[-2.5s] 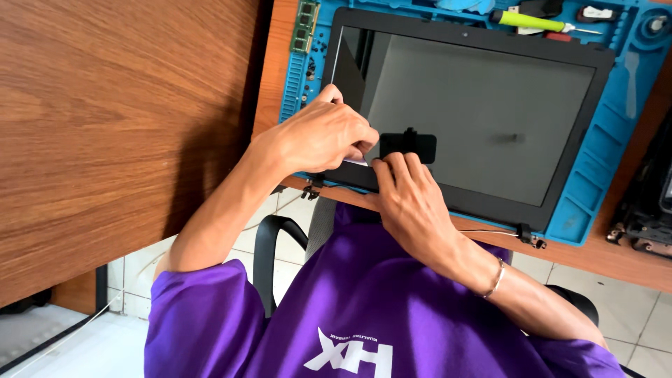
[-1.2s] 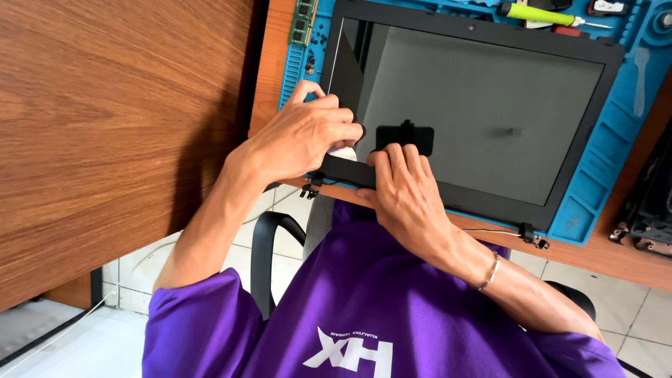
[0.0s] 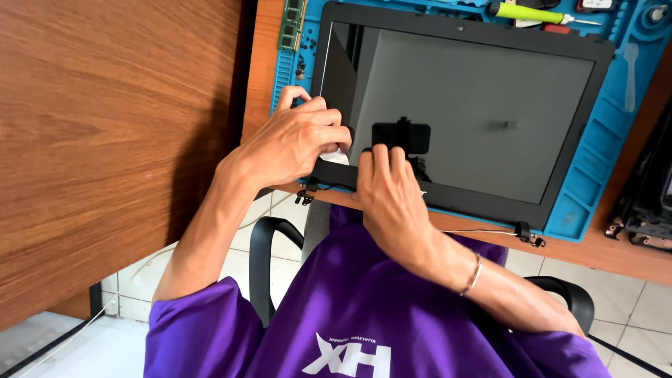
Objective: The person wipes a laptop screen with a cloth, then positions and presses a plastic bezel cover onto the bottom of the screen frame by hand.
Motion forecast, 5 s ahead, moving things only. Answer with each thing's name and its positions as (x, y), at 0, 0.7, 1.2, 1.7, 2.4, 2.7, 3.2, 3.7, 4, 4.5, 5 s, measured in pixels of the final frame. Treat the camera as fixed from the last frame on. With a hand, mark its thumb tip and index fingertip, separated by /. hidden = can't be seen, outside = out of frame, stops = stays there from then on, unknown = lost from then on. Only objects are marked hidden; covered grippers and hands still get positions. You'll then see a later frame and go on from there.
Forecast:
Acer laptop screen assembly with black bezel: (454, 113) (455, 113) (458, 113) (455, 114) (457, 112) (457, 109) (455, 112) (454, 114) (453, 114) (434, 111) (435, 107)
metal pry blade with black handle: (333, 154) (332, 154) (333, 156) (325, 159) (326, 156) (326, 154) (323, 154) (328, 154) (310, 130) (305, 115) (297, 106)
left hand: (333, 144)/(336, 150) (321, 138)/(339, 146) (323, 139)/(342, 148) (313, 146)/(331, 150) (327, 145)/(325, 152) (318, 138)/(330, 148) (323, 136)/(325, 147) (330, 140)/(331, 146) (305, 123)/(311, 121) (296, 109)/(294, 114) (289, 108)/(293, 110)
right hand: (366, 192)/(370, 174) (359, 193)/(366, 173) (359, 193)/(365, 172) (360, 193)/(364, 172) (358, 193)/(363, 168) (360, 192)/(364, 169) (361, 195)/(364, 171) (360, 195)/(365, 171) (360, 196)/(361, 167) (498, 133)/(544, 96) (528, 140)/(589, 95)

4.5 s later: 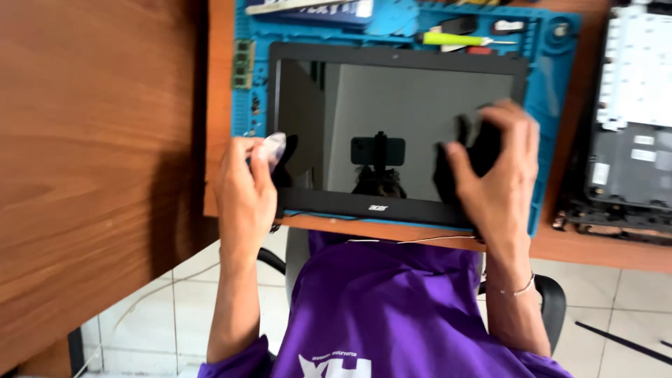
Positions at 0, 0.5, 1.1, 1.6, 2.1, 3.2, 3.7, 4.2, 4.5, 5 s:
Acer laptop screen assembly with black bezel: (391, 133) (391, 129) (391, 123) (393, 116) (400, 124) (400, 112) (402, 112) (403, 118) stops
metal pry blade with black handle: (271, 149) (263, 141) (262, 143) (267, 140) (269, 141) (283, 141) (391, 163) (400, 175) stops
left hand: (261, 145)/(260, 149) (255, 144)/(260, 144) (253, 146)/(259, 141) (258, 141)/(264, 138) (257, 139)/(266, 136) (275, 131)/(275, 133) (391, 158)/(380, 157) (389, 165)/(393, 165) (405, 173)/(398, 169) (400, 176)/(400, 170)
right hand: (451, 148)/(484, 113) (479, 151)/(526, 106) (490, 148)/(531, 112) (485, 149)/(520, 104) (497, 157)/(525, 113) (484, 152)/(503, 118) (433, 208)/(439, 179) (430, 213)/(435, 186) (421, 213)/(430, 186) (426, 216)/(430, 183)

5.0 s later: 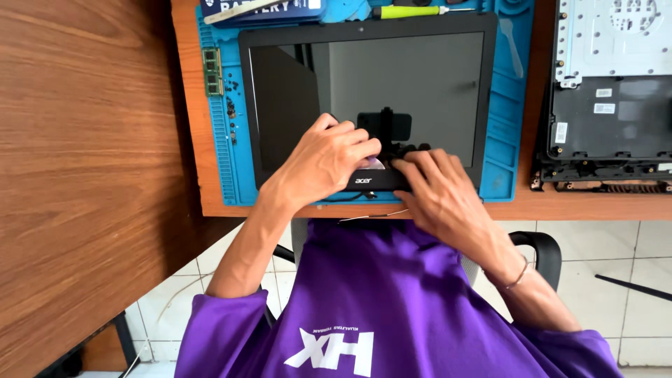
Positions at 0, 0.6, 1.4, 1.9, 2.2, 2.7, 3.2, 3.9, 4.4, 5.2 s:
metal pry blade with black handle: (371, 162) (358, 165) (325, 168) (321, 167) (303, 167) (299, 167) (299, 167) (298, 168) (285, 166) (275, 168)
left hand: (370, 159)/(370, 154) (358, 160)/(357, 163) (327, 162)/(325, 166) (320, 161)/(319, 165) (304, 162)/(301, 168) (301, 163)/(297, 166) (302, 159)/(298, 162) (301, 161)/(297, 162) (281, 155)/(284, 161) (270, 155)/(275, 161)
right hand: (400, 195)/(399, 162) (384, 197)/(382, 166) (382, 194)/(382, 173) (339, 196)/(336, 169) (341, 194)/(338, 171) (335, 195)/(315, 166) (329, 196)/(321, 172) (320, 192)/(313, 170) (325, 192)/(318, 172) (323, 191)/(318, 172)

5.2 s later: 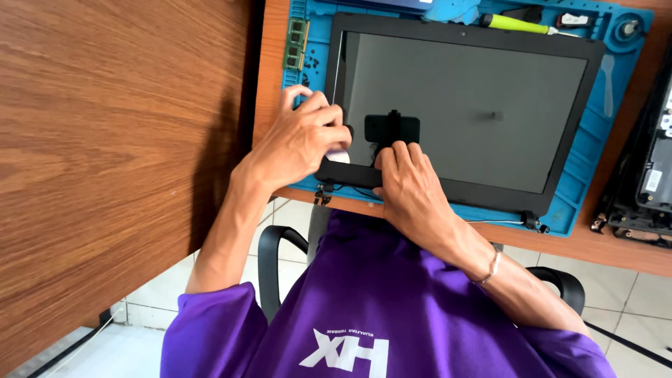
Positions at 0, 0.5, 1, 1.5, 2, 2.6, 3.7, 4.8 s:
metal pry blade with black handle: (336, 155) (345, 160) (338, 156) (342, 157) (341, 156) (347, 153) (355, 160) (355, 161)
left hand: (334, 141)/(338, 148) (351, 146)/(350, 151) (341, 144)/(336, 144) (341, 140)/(342, 146) (344, 144)/(342, 141) (348, 138)/(349, 141) (350, 145)/(356, 150) (352, 147)/(358, 154)

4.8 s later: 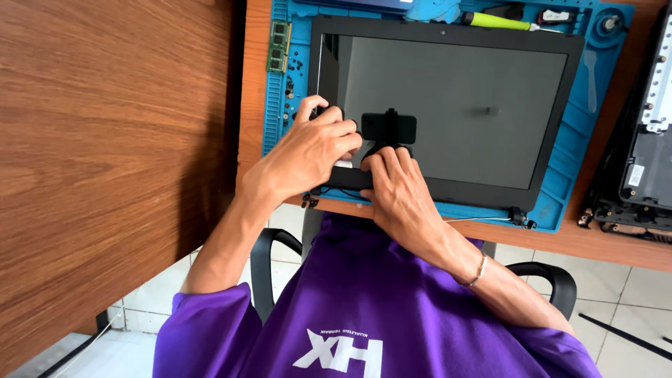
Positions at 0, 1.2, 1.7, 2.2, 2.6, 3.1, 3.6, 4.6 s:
metal pry blade with black handle: (343, 162) (389, 164) (425, 167) (444, 171) (458, 176) (460, 177) (457, 174) (436, 173)
left hand: (340, 148)/(346, 155) (388, 162)/(388, 159) (423, 161)/(428, 157) (443, 169)/(443, 165) (456, 168)/(460, 167) (442, 165)/(454, 165) (444, 164)/(464, 168) (422, 164)/(439, 170)
right hand: (368, 192)/(365, 169) (436, 203)/(442, 173) (449, 204)/(455, 177) (473, 208)/(480, 177) (477, 207)/(484, 180) (478, 207)/(491, 183) (479, 209)/(485, 180) (471, 211)/(473, 183)

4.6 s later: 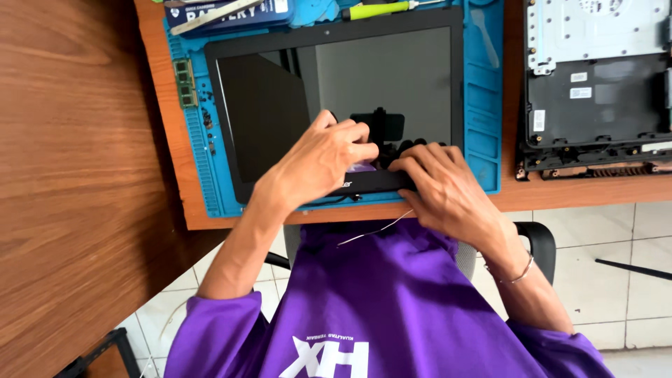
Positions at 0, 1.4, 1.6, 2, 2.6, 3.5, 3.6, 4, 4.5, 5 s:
metal pry blade with black handle: (360, 166) (339, 170) (338, 171) (339, 172) (244, 156) (211, 197) stops
left hand: (347, 160)/(363, 162) (326, 166)/(341, 165) (334, 163)/(338, 168) (331, 165)/(337, 167) (237, 152)/(236, 149) (332, 213)/(321, 176) (339, 211)/(327, 174) (345, 201)/(331, 179) (342, 200)/(335, 176) (345, 201)/(338, 176)
right hand: (402, 194)/(393, 168) (375, 198)/(355, 166) (373, 198)/(352, 163) (382, 198)/(351, 168) (382, 199)/(352, 172) (363, 197)/(351, 173) (363, 196)/(351, 172) (366, 199)/(353, 175) (368, 197)/(353, 175) (374, 195)/(356, 178)

